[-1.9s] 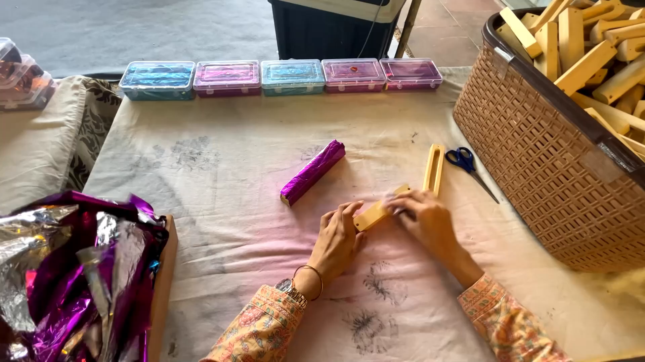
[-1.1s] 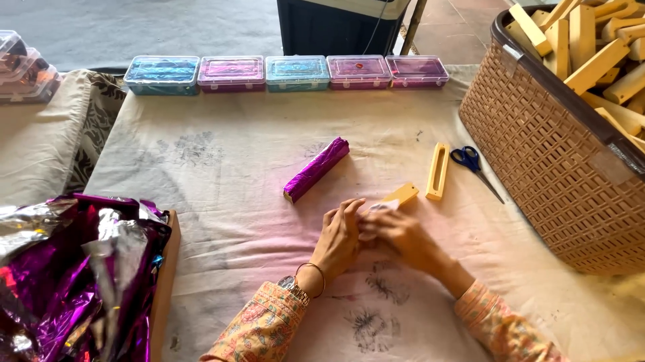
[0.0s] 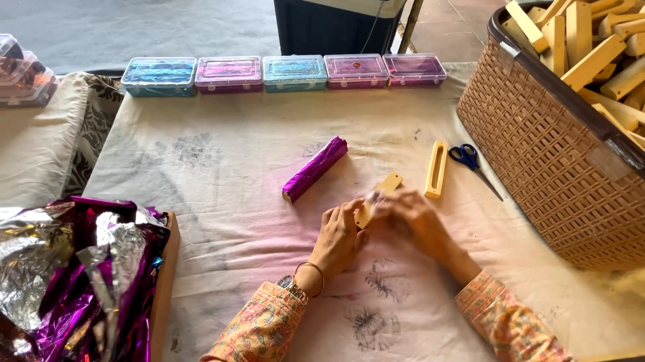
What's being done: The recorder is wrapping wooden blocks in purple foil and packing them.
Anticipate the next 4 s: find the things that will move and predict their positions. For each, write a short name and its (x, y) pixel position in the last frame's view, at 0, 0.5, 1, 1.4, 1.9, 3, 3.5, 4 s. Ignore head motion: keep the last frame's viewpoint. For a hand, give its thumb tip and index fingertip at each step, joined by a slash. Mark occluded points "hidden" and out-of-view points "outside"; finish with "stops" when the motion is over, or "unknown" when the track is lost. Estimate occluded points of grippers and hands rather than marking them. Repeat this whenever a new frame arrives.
slotted wooden block: (377, 200) (380, 201) (386, 203) (383, 203) (383, 202) (389, 201) stops
small pale pink cloth: (375, 200) (406, 194) (408, 191) (384, 203) (395, 198) (367, 212) stops
left hand: (368, 230)/(359, 198) (371, 227)/(357, 216) (361, 224)/(359, 191) (362, 224)/(356, 189) (361, 224)/(357, 189) (368, 234)/(352, 191) (368, 231)/(357, 196) (370, 229)/(358, 197)
right hand: (384, 223)/(375, 213) (406, 208)/(398, 197) (407, 209)/(399, 196) (391, 222)/(376, 210) (390, 213)/(382, 202) (375, 232)/(370, 217) (374, 235)/(365, 212) (376, 234)/(371, 220)

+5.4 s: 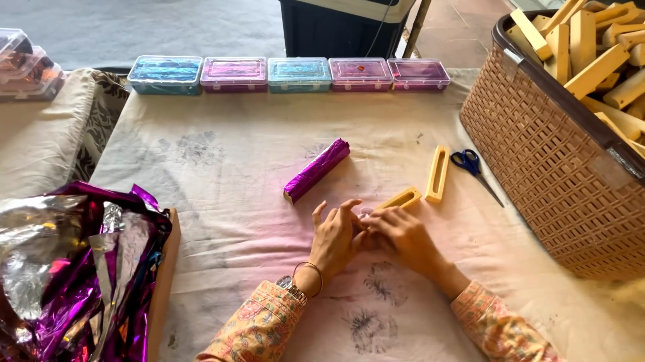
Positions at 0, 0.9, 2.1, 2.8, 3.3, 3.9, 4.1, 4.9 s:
small pale pink cloth: (366, 217) (367, 212) (381, 212) (400, 195) (417, 190) (379, 218) (400, 215) (470, 182)
left hand: (369, 231)/(357, 200) (369, 232)/(358, 199) (356, 224)/(354, 199) (358, 227)/(357, 200) (352, 217)/(358, 201) (368, 233)/(362, 201) (369, 232)/(362, 202) (348, 204)/(341, 198)
right hand: (381, 231)/(369, 214) (389, 226)/(374, 209) (392, 221)/(377, 210) (405, 209)/(398, 193) (420, 200)/(414, 186) (385, 233)/(374, 220) (404, 216)/(399, 205) (470, 188)/(466, 175)

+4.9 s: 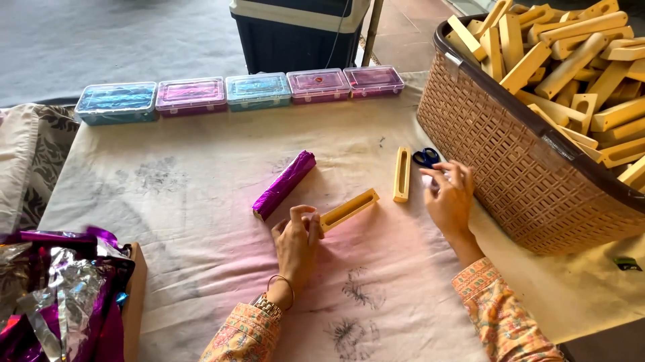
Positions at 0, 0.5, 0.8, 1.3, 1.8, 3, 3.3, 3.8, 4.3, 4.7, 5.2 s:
slotted wooden block: (348, 210) (350, 214) (349, 211) (355, 219) (357, 223) (358, 227) (359, 227) (353, 222) (355, 219) (341, 228) (341, 228)
slotted wooden block: (402, 174) (402, 174) (402, 167) (387, 157) (359, 202) (359, 216) (358, 217) (352, 213) (353, 211) (337, 221) (337, 221)
small pale pink cloth: (430, 180) (452, 179) (449, 192) (449, 192) (449, 192) (449, 192) (449, 192) (449, 192) (449, 192) (449, 192) hidden
left hand: (317, 214)/(310, 209) (323, 217)/(314, 210) (339, 231)/(323, 212) (334, 232)/(307, 190) (341, 233)/(327, 204) (332, 233)/(330, 209) (330, 232)/(328, 210) (323, 228)/(320, 207) (322, 227)/(315, 198) (340, 237)/(309, 189) (243, 149)/(219, 135)
right hand: (432, 185)/(427, 173) (416, 180)/(415, 175) (391, 202)/(399, 181) (435, 175)/(435, 160) (379, 219)/(383, 193) (387, 227)/(383, 206) (390, 231)/(380, 204) (384, 223)/(378, 200) (385, 219)/(380, 195) (379, 231)/(385, 181) (376, 208)/(396, 168)

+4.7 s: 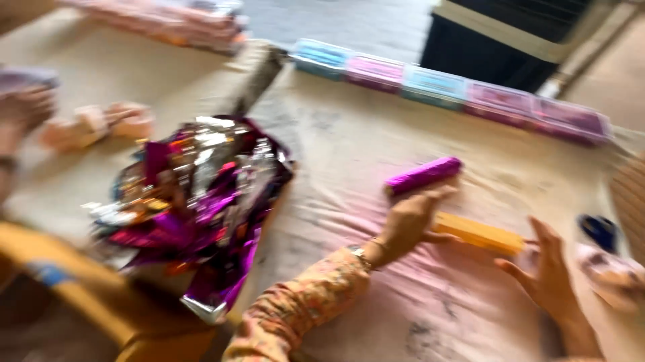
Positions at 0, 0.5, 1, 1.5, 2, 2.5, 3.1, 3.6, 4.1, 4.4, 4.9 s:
smooth round stone: hidden hidden hidden (190, 180) hidden hidden hidden hidden (187, 154) (212, 165) (217, 172)
left hand: (456, 244)/(446, 186) (418, 121)/(406, 101) (224, 161)/(187, 152) (291, 260)/(265, 202) (235, 159)/(212, 158) (219, 135)/(210, 139) (247, 136)/(238, 136) (194, 164)/(188, 155) (192, 165)/(181, 136) (229, 180)/(203, 142) (234, 190)/(201, 150)
right hand: (496, 263)/(532, 217) (507, 238)/(556, 208) unknown

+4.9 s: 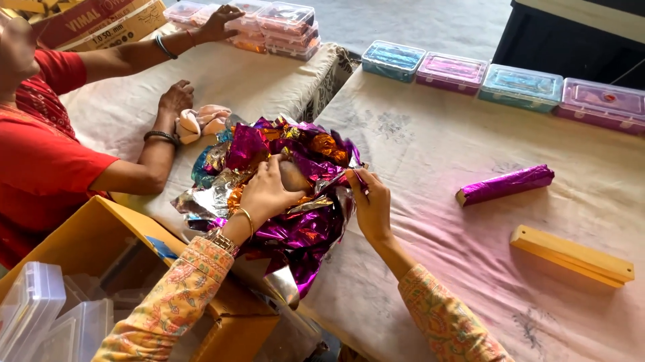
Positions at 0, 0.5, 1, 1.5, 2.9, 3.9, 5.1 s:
smooth round stone: (290, 177) (287, 176) (282, 155) (307, 175) (308, 171) (288, 178) hidden
purple and silver foil sheet: (338, 186) (339, 183) (335, 184) (343, 181) (455, 247) (506, 266) (539, 218)
left hand: (304, 195)/(277, 155) (306, 190)/(278, 154) (303, 171)/(272, 132) (322, 190)/(305, 153) (321, 163)/(309, 154) (300, 184)/(284, 159) (542, 221)/(532, 183)
right hand: (350, 172)/(349, 173) (349, 171)/(350, 144) (335, 182)/(344, 172) (357, 171)/(354, 162) (448, 225)/(451, 192) (495, 247)/(492, 208) (574, 196)/(580, 165)

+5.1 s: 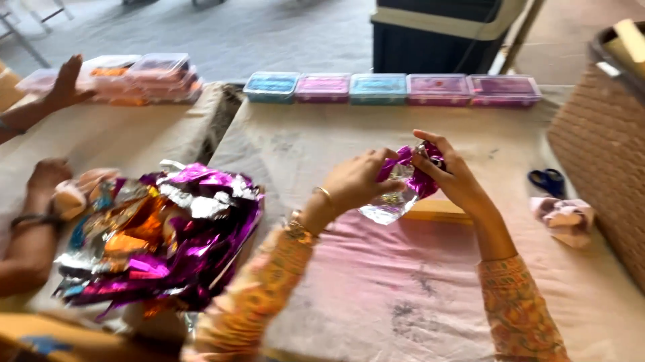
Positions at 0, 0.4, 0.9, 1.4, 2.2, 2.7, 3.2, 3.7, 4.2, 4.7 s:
slotted wooden block: (439, 216) (439, 216) (439, 216) (439, 216) (439, 216) (450, 206) (457, 208) (431, 218) (430, 216) (425, 220)
slotted wooden block: (439, 207) (439, 207) (439, 207) (439, 207) (439, 207) (454, 202) (461, 204) (433, 215) (431, 213) (426, 215)
purple and silver foil sheet: (401, 183) (423, 187) (437, 179) (425, 199) (432, 199) (414, 214) (419, 211) (426, 210) (425, 193) (432, 208)
left hand: (401, 185)/(390, 157) (429, 164)/(422, 144) (432, 166)/(416, 137) (388, 135)/(378, 133) (423, 164)/(420, 158) (397, 155)/(402, 155) (408, 163)/(411, 159) (417, 197)/(417, 169) (422, 178)/(428, 157) (480, 246)/(464, 242)
right hand: (415, 159)/(415, 135) (434, 179)/(440, 134) (465, 162)/(467, 142) (461, 182)/(450, 165) (465, 169)/(460, 158) (461, 214)/(452, 188) (484, 222)/(487, 208) (457, 236)/(448, 210) (454, 236)/(446, 211) (463, 231)/(458, 213)

